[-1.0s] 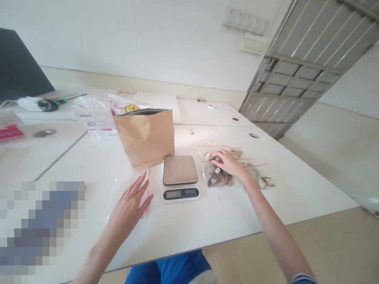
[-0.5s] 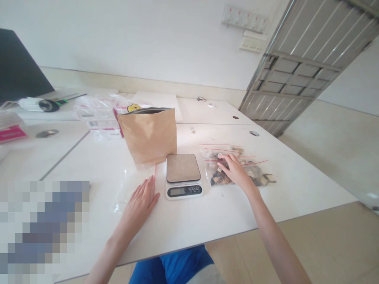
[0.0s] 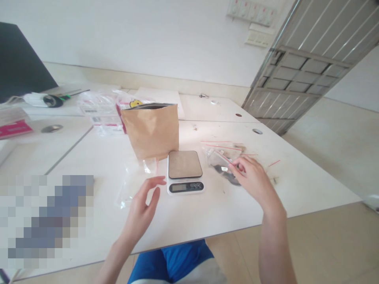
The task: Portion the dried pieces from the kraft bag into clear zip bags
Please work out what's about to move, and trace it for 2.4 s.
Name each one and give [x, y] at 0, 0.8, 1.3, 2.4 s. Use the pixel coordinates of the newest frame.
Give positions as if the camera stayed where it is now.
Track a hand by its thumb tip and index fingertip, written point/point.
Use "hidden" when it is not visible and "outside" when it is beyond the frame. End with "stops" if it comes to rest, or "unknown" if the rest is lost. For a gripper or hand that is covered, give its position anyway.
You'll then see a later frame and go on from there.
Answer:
clear zip bag of dark dried pieces: [224, 166] [167, 177] [163, 179] [153, 157]
left hand: [161, 189]/[166, 187] [174, 188]/[180, 196] [169, 190]/[164, 204] [139, 159]/[154, 156]
right hand: [229, 166]/[232, 172] [177, 192]/[175, 198] [180, 191]/[187, 197] [164, 156]/[158, 155]

